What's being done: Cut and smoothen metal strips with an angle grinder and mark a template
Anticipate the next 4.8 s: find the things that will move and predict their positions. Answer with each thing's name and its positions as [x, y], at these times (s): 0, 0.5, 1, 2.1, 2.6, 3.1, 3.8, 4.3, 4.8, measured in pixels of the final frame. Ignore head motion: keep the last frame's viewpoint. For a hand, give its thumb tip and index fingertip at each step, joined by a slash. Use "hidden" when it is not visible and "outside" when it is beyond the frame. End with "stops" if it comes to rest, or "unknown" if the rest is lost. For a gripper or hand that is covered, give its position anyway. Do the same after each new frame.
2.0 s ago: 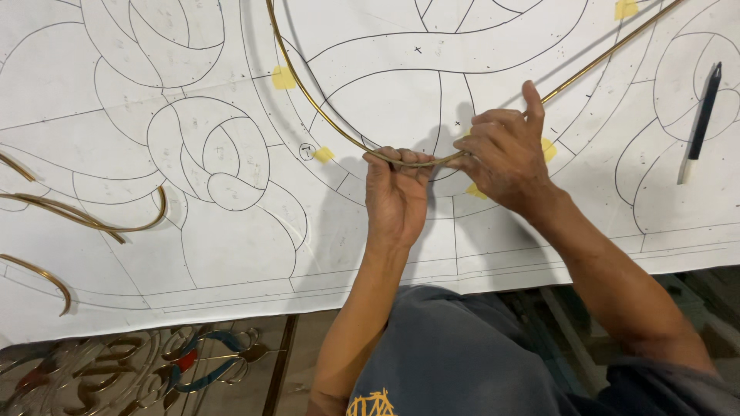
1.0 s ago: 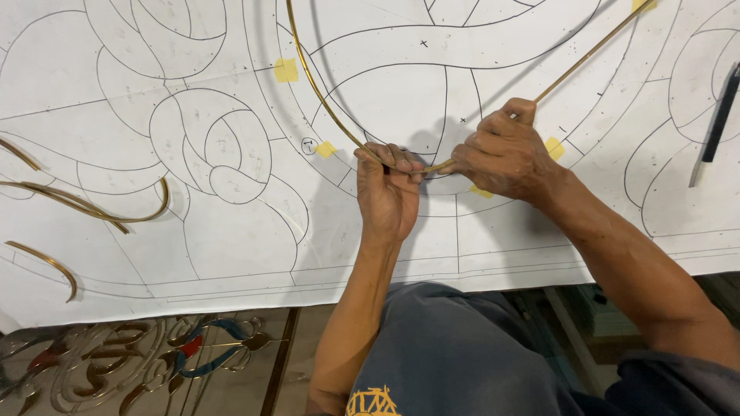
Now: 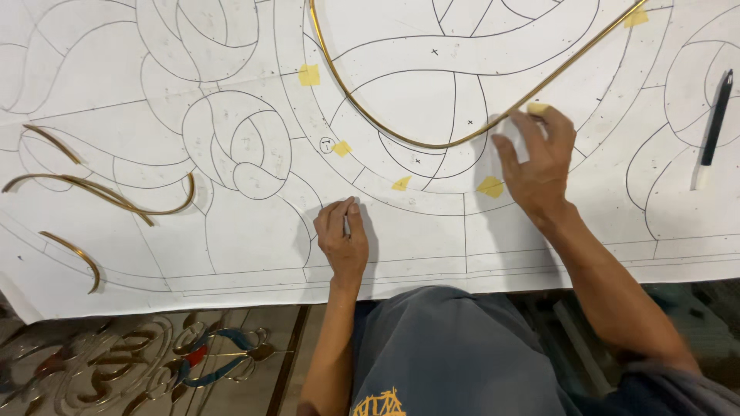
long curved brass strip: [439, 147] [426, 148] [457, 219] outside outside outside outside stops
left hand: [353, 204]/[353, 197] [314, 35]/[294, 22] [346, 103]/[338, 82] [723, 250]/[705, 260] outside outside [661, 267]/[649, 282] [678, 265]/[662, 277] outside
right hand: [496, 133]/[512, 113] [513, 102]/[530, 101] [602, 182]/[610, 179] unknown

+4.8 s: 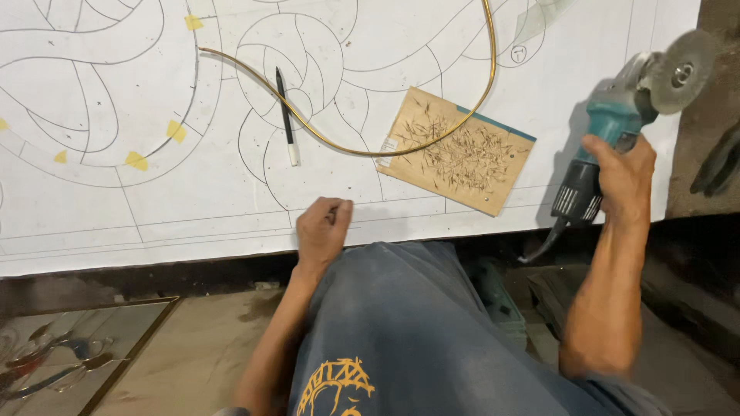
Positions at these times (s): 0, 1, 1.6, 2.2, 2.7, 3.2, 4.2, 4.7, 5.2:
teal angle grinder: [615, 125] [468, 254] [473, 233] [453, 205] [436, 194] [432, 189] [436, 187] stops
left hand: [349, 203]/[345, 206] [448, 305]/[457, 277] [453, 301]/[462, 244] [392, 153]/[392, 147] [401, 152]/[402, 150] stops
right hand: [588, 135]/[599, 126] [533, 230]/[523, 159] [534, 218]/[512, 169] [442, 201]/[483, 179] [426, 195]/[469, 180] [423, 190]/[470, 174] [426, 188]/[470, 173] stops

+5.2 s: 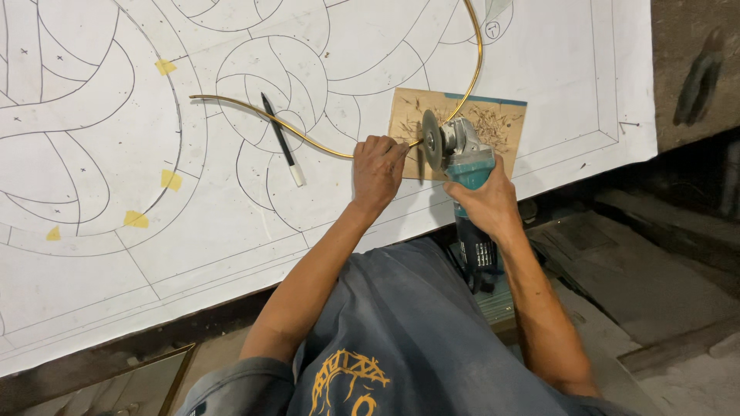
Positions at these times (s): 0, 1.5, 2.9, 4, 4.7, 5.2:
long curved brass strip: [456, 112] [481, 46] stops
teal angle grinder: [471, 176] [502, 186] [463, 173] [461, 172] [459, 172] [474, 173]
left hand: [405, 152]/[406, 149] [306, 171]/[313, 161] [375, 166]/[386, 161] [373, 169]/[386, 160] [374, 168]/[387, 160] [370, 160]/[382, 153]
right hand: [443, 182]/[484, 155] [475, 192]/[509, 163] [434, 183]/[471, 151] [436, 183]/[470, 151] [433, 183]/[469, 152] [445, 184]/[480, 152]

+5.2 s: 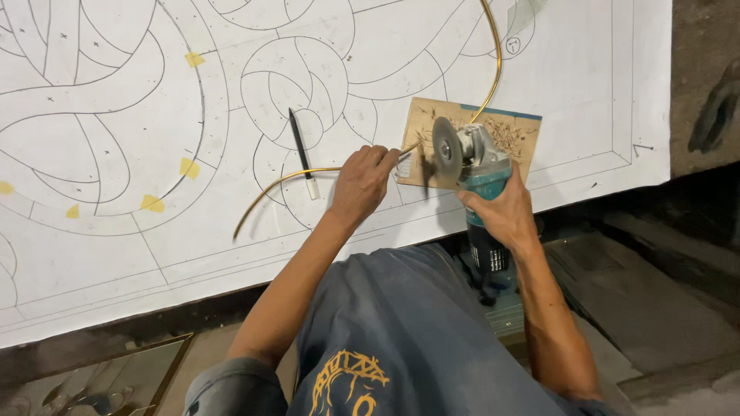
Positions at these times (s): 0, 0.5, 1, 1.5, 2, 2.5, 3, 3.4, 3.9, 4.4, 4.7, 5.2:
shorter S-shaped brass strip: [321, 170] [287, 194] [271, 208] [278, 213] [278, 210] [275, 214] [281, 214] [265, 223] [369, 187] [378, 195] [381, 196] [243, 248]
teal angle grinder: [486, 185] [486, 199] [461, 207] [456, 204] [460, 209] [461, 205] [458, 206] [459, 208] [464, 204] [459, 203] [456, 200] [453, 213]
left hand: [384, 165]/[395, 158] [363, 158]/[370, 150] [352, 169]/[358, 163] [354, 178]/[364, 167] [352, 179]/[363, 167] [347, 177]/[360, 164] [353, 178]/[365, 166] [349, 178]/[361, 167] [370, 191]/[373, 185] [378, 199]/[380, 198] [380, 201]/[382, 198] [341, 186]/[345, 183]
right hand: [456, 193]/[492, 164] [457, 211]/[496, 170] [433, 220]/[480, 156] [432, 221]/[478, 165] [434, 231]/[475, 168] [433, 227]/[481, 169] [434, 228]/[478, 170] [437, 224]/[482, 163] [439, 222]/[491, 165] [439, 220]/[486, 166] [435, 219]/[483, 166] [435, 234]/[469, 173]

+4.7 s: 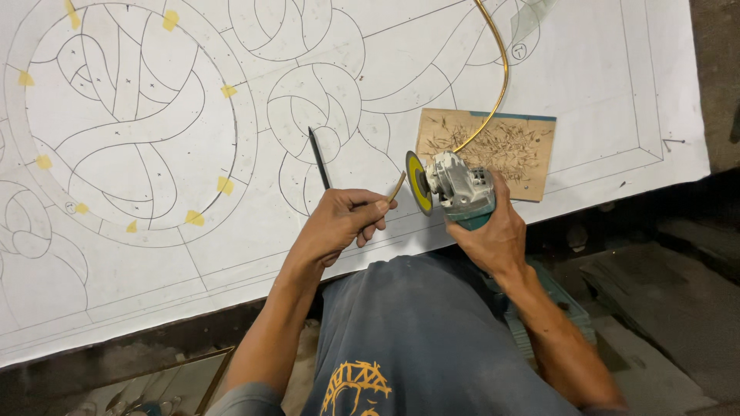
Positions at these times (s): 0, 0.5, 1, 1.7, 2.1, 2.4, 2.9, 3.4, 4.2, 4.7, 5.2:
shorter S-shaped brass strip: [388, 199] [266, 250] [273, 247] [273, 251] [263, 258] [236, 240] [233, 218] [233, 221] [276, 248] [266, 193] [251, 148]
teal angle grinder: [466, 202] [464, 215] [463, 214] [466, 212] [464, 214] [468, 213] [465, 213] [465, 212] [464, 211] [476, 204] [485, 199]
left hand: [387, 203]/[391, 202] [353, 192]/[358, 190] [357, 195]/[362, 194] [358, 198]/[364, 195] [359, 197]/[368, 181] [356, 191]/[367, 178] [370, 190]/[373, 193] [372, 190]/[374, 193] [366, 194]/[374, 187] [231, 135]/[232, 132] [197, 173]/[166, 183]
right hand: [446, 221]/[492, 167] [446, 236]/[478, 175] [446, 236]/[477, 175] [446, 230]/[484, 170] [444, 234]/[480, 172] [447, 233]/[484, 172] [447, 234]/[481, 173] [446, 234]/[481, 174] [442, 231]/[483, 172] [451, 226]/[499, 176] [456, 217]/[509, 174]

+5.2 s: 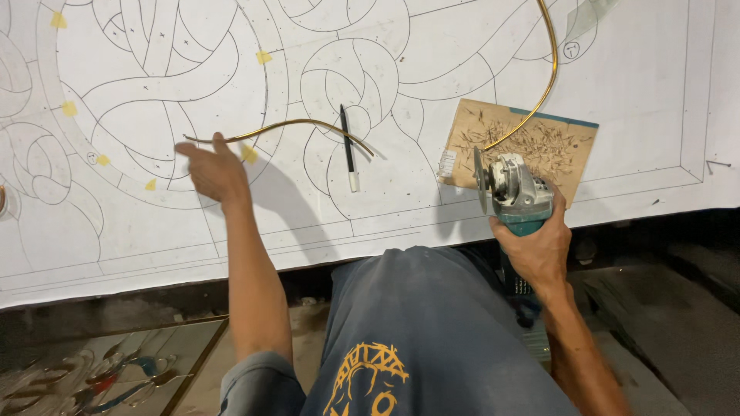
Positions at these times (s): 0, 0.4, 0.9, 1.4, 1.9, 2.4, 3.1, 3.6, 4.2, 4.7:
shorter S-shaped brass strip: [280, 124] [281, 126] [333, 176] [341, 190] [341, 196] [340, 190] [339, 195] [338, 198] [327, 221] [287, 236]
teal angle grinder: [519, 202] [515, 202] [509, 206] [503, 210] stops
left hand: [223, 142]/[192, 149] [353, 147]/[360, 139] [393, 158]/[409, 152] [406, 167]/[417, 162] [405, 173]/[416, 169] [409, 173]/[416, 169] [404, 175]/[415, 171] [400, 178]/[414, 172] [400, 174]/[405, 172] [361, 153]/[367, 153]
right hand: [487, 217]/[547, 179] [483, 216]/[543, 178] [476, 223]/[531, 179] [473, 226]/[528, 174] [473, 226]/[526, 176] [474, 233]/[526, 178] [470, 232]/[523, 182] [469, 229]/[519, 179] [479, 233]/[529, 180] [474, 229]/[529, 180]

